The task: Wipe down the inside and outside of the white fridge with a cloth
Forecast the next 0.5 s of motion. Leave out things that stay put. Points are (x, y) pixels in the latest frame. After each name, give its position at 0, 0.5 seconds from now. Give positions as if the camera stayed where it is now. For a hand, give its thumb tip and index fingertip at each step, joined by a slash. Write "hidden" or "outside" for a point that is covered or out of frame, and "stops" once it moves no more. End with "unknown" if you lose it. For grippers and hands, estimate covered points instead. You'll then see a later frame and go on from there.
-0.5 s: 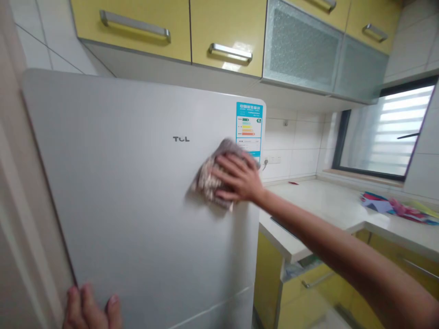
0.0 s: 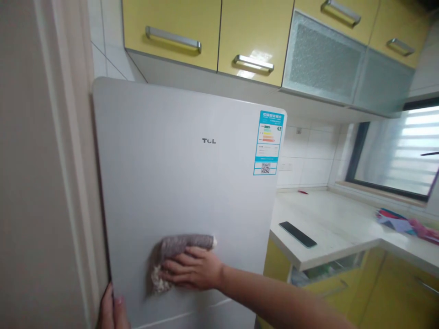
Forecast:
gray-brown patterned cloth: (180, 259) (121, 97)
left hand: (117, 295)/(111, 282) (100, 308)/(107, 285)
right hand: (178, 278)/(165, 271) (105, 124)/(119, 93)

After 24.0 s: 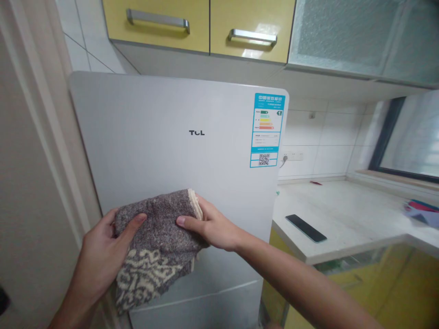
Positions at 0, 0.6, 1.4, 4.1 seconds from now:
gray-brown patterned cloth: (158, 245) (171, 221) (118, 147) (237, 193)
left hand: (148, 211)/(137, 213) (201, 246)/(172, 220) (157, 156)/(115, 123) (251, 202)/(260, 180)
right hand: (175, 226)/(176, 207) (169, 210)/(176, 204) (281, 147)/(277, 143) (287, 159)/(267, 157)

